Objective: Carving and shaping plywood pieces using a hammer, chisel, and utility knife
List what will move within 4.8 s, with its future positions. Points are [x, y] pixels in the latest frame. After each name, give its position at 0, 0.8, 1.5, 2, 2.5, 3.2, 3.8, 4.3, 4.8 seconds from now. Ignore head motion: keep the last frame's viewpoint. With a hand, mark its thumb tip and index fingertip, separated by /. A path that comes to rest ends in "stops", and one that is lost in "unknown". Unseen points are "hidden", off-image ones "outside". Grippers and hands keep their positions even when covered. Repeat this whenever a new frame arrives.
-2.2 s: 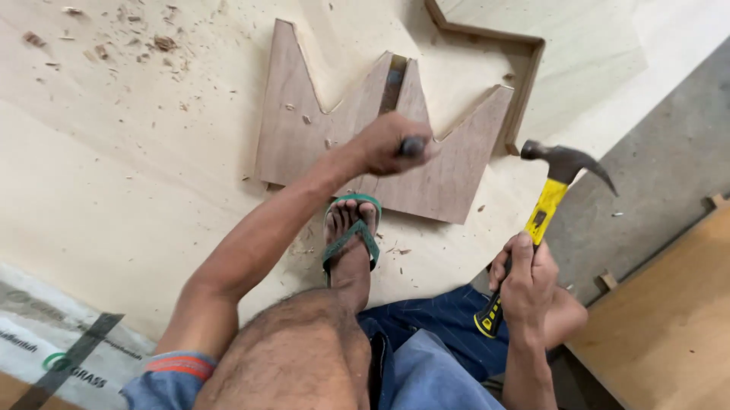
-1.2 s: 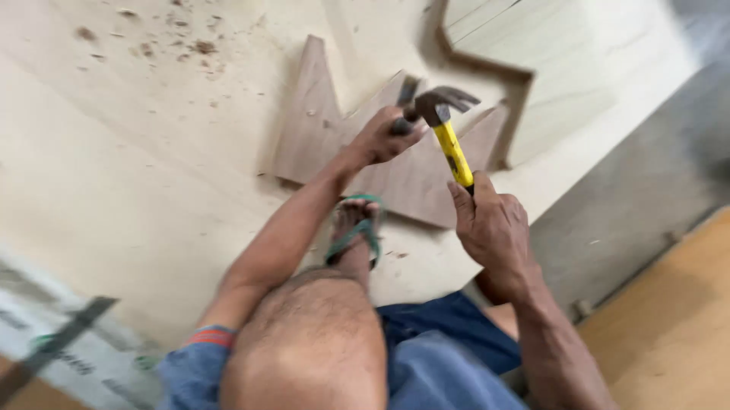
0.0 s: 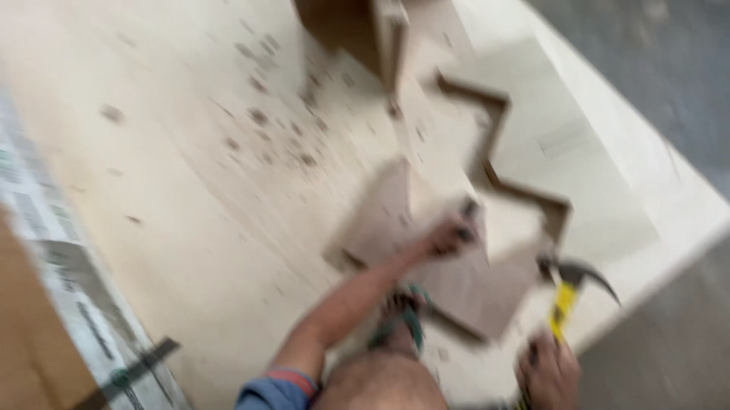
yellow-handled claw hammer: [561, 310] [555, 314] [557, 277] [651, 299] [599, 279] [525, 274] [537, 261] [552, 274] [610, 268]
dark blue-handled chisel: [464, 235] [466, 224] [468, 223] [463, 237] [468, 235] [451, 206] [474, 239] [473, 242] [449, 217]
left hand: [477, 244]/[478, 240] [481, 229]/[472, 232] [488, 232]/[466, 236] [478, 245]/[466, 243] [488, 246]/[468, 246] [474, 209]/[463, 216] [495, 242]/[479, 245] [485, 247]/[470, 247] [477, 213]/[472, 214]
right hand: [563, 331]/[542, 353] [546, 327]/[528, 340] [550, 305]/[541, 316] [570, 301]/[568, 307] [585, 290]/[559, 303] [515, 275]/[503, 288] [532, 272]/[519, 289] [531, 297]/[534, 298] [586, 279]/[574, 291]

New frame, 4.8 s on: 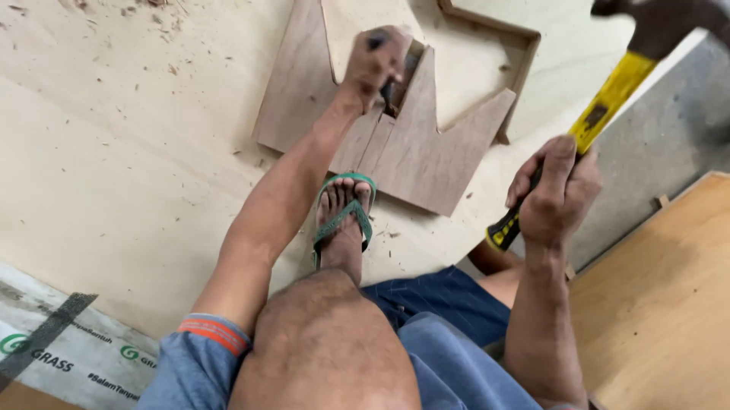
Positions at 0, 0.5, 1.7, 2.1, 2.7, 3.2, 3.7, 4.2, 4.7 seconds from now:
yellow-handled claw hammer: [593, 120] [485, 139] [617, 62] [515, 107] [488, 58] [597, 34] [536, 75] [547, 66] [516, 147]
dark blue-handled chisel: [381, 71] [393, 46] [398, 52] [402, 52] [409, 55] [356, 55] [381, 40] [416, 54] [390, 24]
left hand: [417, 59]/[411, 62] [415, 29]/[409, 34] [426, 42]/[418, 31] [427, 48]/[418, 44] [432, 57]/[419, 53] [368, 14]/[368, 12] [405, 34]/[397, 37] [437, 66]/[424, 33] [411, 17]/[400, 18]
right hand: [561, 139]/[541, 154] [476, 153]/[463, 169] [587, 102]/[569, 122] [505, 137]/[506, 158] [493, 80]/[506, 106] [569, 70]/[558, 99] [531, 102]/[522, 129] [528, 101]/[518, 125] [490, 166]/[492, 179]

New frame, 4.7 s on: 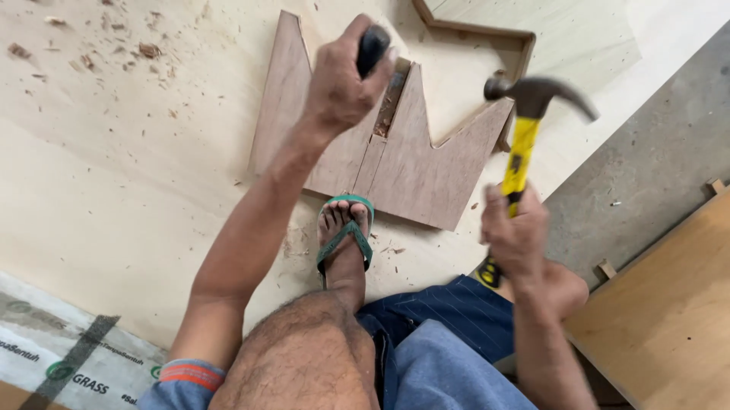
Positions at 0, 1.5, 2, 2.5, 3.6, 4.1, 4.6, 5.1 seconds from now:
yellow-handled claw hammer: [517, 165] [493, 148] [479, 174] [634, 152] [449, 188] [441, 111] [507, 188] [507, 188]
dark blue-handled chisel: [372, 59] [304, 167] [344, 61] [459, 20] hidden outside hidden hidden
crown-shaped brown plywood piece: [374, 148] [383, 89] [407, 97] [446, 82] [81, 116] [232, 78] [159, 71] [95, 66]
left hand: [392, 51]/[382, 52] [307, 130]/[312, 105] [381, 66]/[347, 18] [472, 54]/[472, 57] [23, 124]/[59, 91] outside [387, 76]/[379, 48] [326, 235]/[305, 231]
right hand: [490, 186]/[494, 198] [456, 153]/[471, 168] [452, 171]/[454, 176] [622, 150]/[591, 130] [454, 204]/[461, 197] [435, 134]/[441, 130] [337, 150]/[369, 119] [343, 120]/[396, 94]

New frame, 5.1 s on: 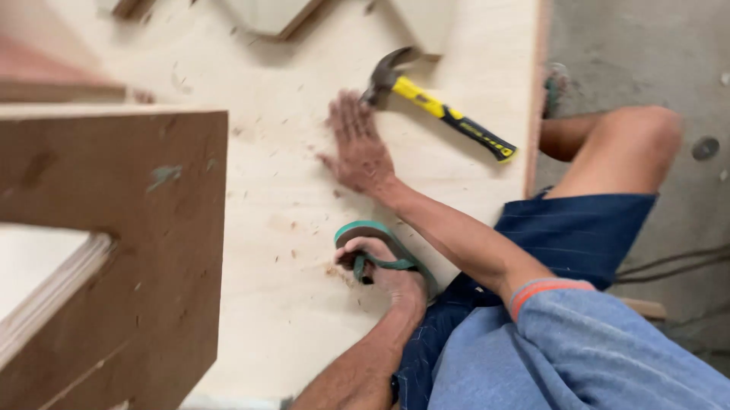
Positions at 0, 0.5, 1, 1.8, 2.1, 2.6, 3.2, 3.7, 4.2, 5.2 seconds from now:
yellow-handled claw hammer: [439, 110] [439, 110] [439, 110] [439, 110] [439, 110] [437, 99] [532, 91] [424, 149] [452, 144] [427, 147]
dark blue-handled chisel: hidden hidden outside [152, 215] [236, 125] [241, 97] [285, 117] [288, 194] [251, 128] [302, 122]
crown-shaped brown plywood piece: [131, 262] [131, 268] [146, 249] outside [175, 240] [142, 254] [266, 208] [256, 224] stops
left hand: [359, 254]/[338, 264] [273, 293]/[313, 259] outside [189, 175]/[169, 163] [271, 129]/[264, 105] [274, 96]/[265, 90] [299, 110]/[291, 103] [301, 169]/[288, 172] [265, 101]/[268, 140] [282, 85]/[296, 99]
right hand: [315, 156]/[331, 105] [294, 166]/[288, 123] [290, 239]/[274, 222] [489, 264]/[470, 255] [411, 135]/[405, 96] [452, 112]/[469, 99] [544, 110]/[535, 107] [442, 159]/[450, 158] [464, 160]/[475, 147] [443, 166]/[454, 142]

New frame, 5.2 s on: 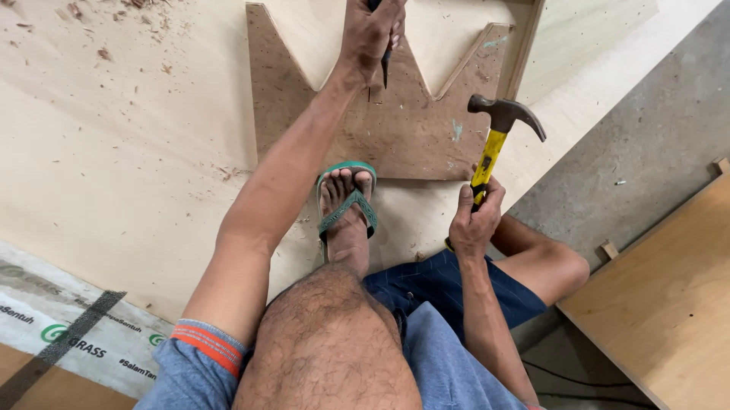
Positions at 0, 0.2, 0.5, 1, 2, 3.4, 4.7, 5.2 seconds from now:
yellow-handled claw hammer: [485, 165] [484, 166] [488, 167] [544, 47] [544, 11] [629, 18] [470, 182] [470, 183]
dark blue-handled chisel: [382, 43] [384, 44] [382, 42] [402, 16] [414, 17] [406, 37] [383, 44] [384, 49]
left hand: outside/[398, 19] outside/[400, 18] outside/[397, 19] [431, 0]/[416, 16] [443, 8]/[428, 25] [441, 27]/[421, 45] [416, 43]/[402, 62] [416, 48]/[402, 68]
right hand: [466, 185]/[478, 173] [465, 185]/[478, 173] [466, 186]/[478, 176] [518, 109]/[532, 74] [555, 24]/[562, 28] [621, 38]/[601, 34] [456, 201]/[459, 202] [455, 200]/[459, 205]

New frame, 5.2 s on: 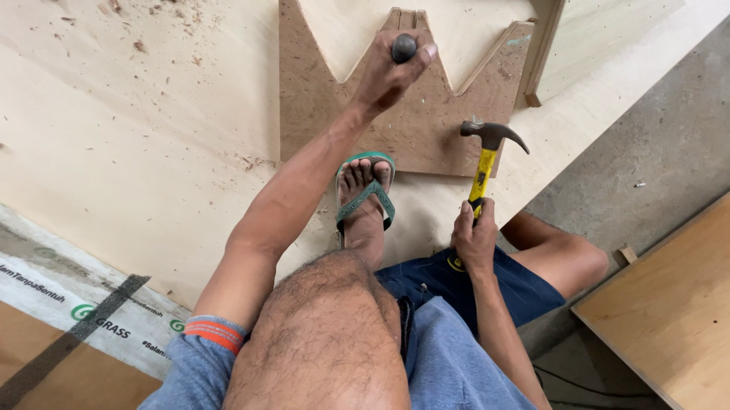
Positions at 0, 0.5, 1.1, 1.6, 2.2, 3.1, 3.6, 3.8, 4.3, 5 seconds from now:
yellow-handled claw hammer: [480, 181] [470, 163] [465, 181] [464, 183] [682, 140] [626, 150] [532, 173] [523, 173] [529, 163] [612, 138]
dark blue-handled chisel: [401, 52] [382, 44] [372, 51] [388, 51] [405, 69] [397, 35] [404, 58] [414, 64] [430, 71] [400, 26]
left hand: [432, 52]/[418, 71] [409, 31]/[401, 46] [391, 25]/[387, 44] [419, 46]/[404, 60] [434, 67]/[415, 84] [433, 34]/[417, 56] [433, 53]/[420, 72] [442, 60]/[424, 77] [454, 66]/[436, 83] [431, 16]/[420, 34]
right hand: [465, 203]/[468, 208] [458, 190]/[460, 191] [454, 204]/[454, 208] [452, 204]/[453, 211] [586, 170]/[594, 170] [564, 199]/[558, 189] [504, 211]/[500, 212] [497, 210]/[495, 214] [503, 207]/[507, 209] [547, 188]/[542, 180]

